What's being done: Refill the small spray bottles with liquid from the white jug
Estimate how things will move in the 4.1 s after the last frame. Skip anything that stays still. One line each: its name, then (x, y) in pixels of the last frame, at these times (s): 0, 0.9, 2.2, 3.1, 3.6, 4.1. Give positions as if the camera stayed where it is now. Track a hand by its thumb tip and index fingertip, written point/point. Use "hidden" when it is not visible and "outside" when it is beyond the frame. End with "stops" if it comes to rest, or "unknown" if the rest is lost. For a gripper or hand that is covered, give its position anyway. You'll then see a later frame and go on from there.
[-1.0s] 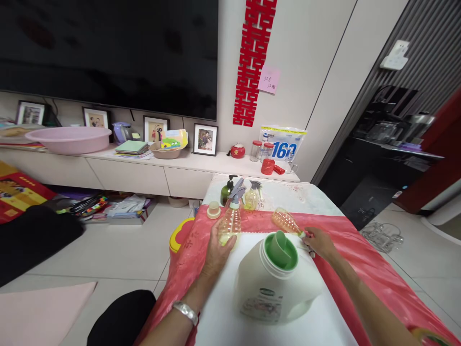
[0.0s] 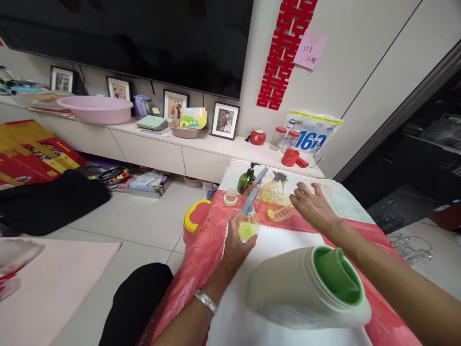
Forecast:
white jug with green spout: (306, 288) (306, 288) (302, 278) (328, 262) (346, 288) (346, 288)
yellow ribbed spray bottle: (247, 226) (254, 231) stops
grey and green trigger spray head: (249, 202) (264, 207) (270, 206) stops
right hand: (300, 201)/(295, 203) (300, 205)/(292, 190) (326, 271)/(324, 263) (349, 265)/(352, 263) outside/(323, 326) outside

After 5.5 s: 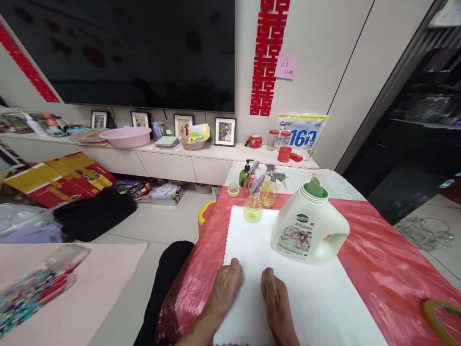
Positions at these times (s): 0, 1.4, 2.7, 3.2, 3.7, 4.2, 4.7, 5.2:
yellow ribbed spray bottle: (253, 209) (253, 209) (253, 209) (253, 209) (253, 209) (253, 209) (255, 210) (252, 234)
grey and green trigger spray head: (257, 185) (257, 185) (257, 185) (257, 185) (257, 185) (257, 185) (260, 190) (256, 211)
left hand: (235, 256)/(232, 285) (235, 257)/(233, 291) (252, 247)/(257, 239) (261, 260)/(264, 242) (260, 253)/(260, 238) (260, 215)/(240, 189) (262, 222)/(253, 202) (261, 246)/(249, 222)
right hand: (269, 274)/(261, 289) (267, 266)/(268, 297) (276, 272)/(274, 258) (276, 271)/(274, 260) (276, 272)/(274, 260) (277, 272)/(275, 261) (277, 272)/(274, 261) (275, 262)/(271, 255)

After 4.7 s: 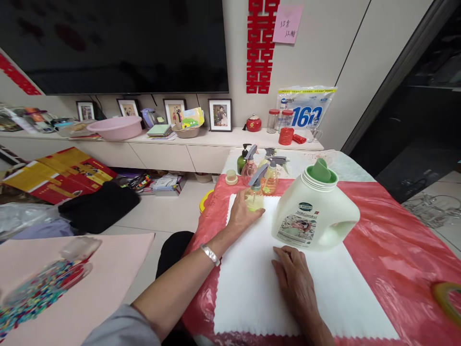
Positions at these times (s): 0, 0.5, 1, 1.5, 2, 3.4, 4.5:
yellow ribbed spray bottle: (254, 198) (251, 223) (249, 226) (251, 225) (248, 225) (251, 224) (251, 205)
grey and green trigger spray head: (258, 177) (255, 200) (255, 202) (250, 201) (248, 201) (280, 199) (295, 285)
left hand: (261, 210)/(251, 190) (261, 235)/(248, 211) (262, 232)/(247, 207) (260, 233)/(247, 208) (260, 231)/(246, 208) (260, 236)/(246, 208) (260, 216)/(246, 195)
right hand: (278, 260)/(274, 250) (275, 253)/(271, 245) (244, 210)/(256, 208) (243, 213)/(248, 202) (242, 212)/(248, 205) (270, 203)/(274, 184) (317, 264)/(323, 266)

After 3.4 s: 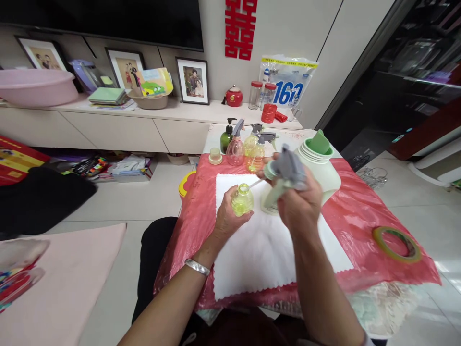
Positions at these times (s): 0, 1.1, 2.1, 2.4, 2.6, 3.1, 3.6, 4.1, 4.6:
white jug with green spout: (314, 175) (314, 175) (294, 180) (291, 179) (299, 178) (288, 186) (284, 184) (286, 183) hidden
yellow ribbed spray bottle: (241, 201) (240, 183) (242, 186) (243, 184) stops
grey and green trigger spray head: (286, 171) (283, 247) stops
left hand: (251, 211)/(236, 186) (251, 193)/(234, 173) (250, 196)/(235, 175) (250, 197)/(236, 175) stops
right hand: (274, 177)/(278, 156) (298, 228)/(302, 229) (318, 187)/(321, 189) (328, 186)/(334, 185) (343, 179)/(343, 170) (332, 176)/(334, 172) (325, 173)/(325, 171) (330, 170)/(325, 166) unknown

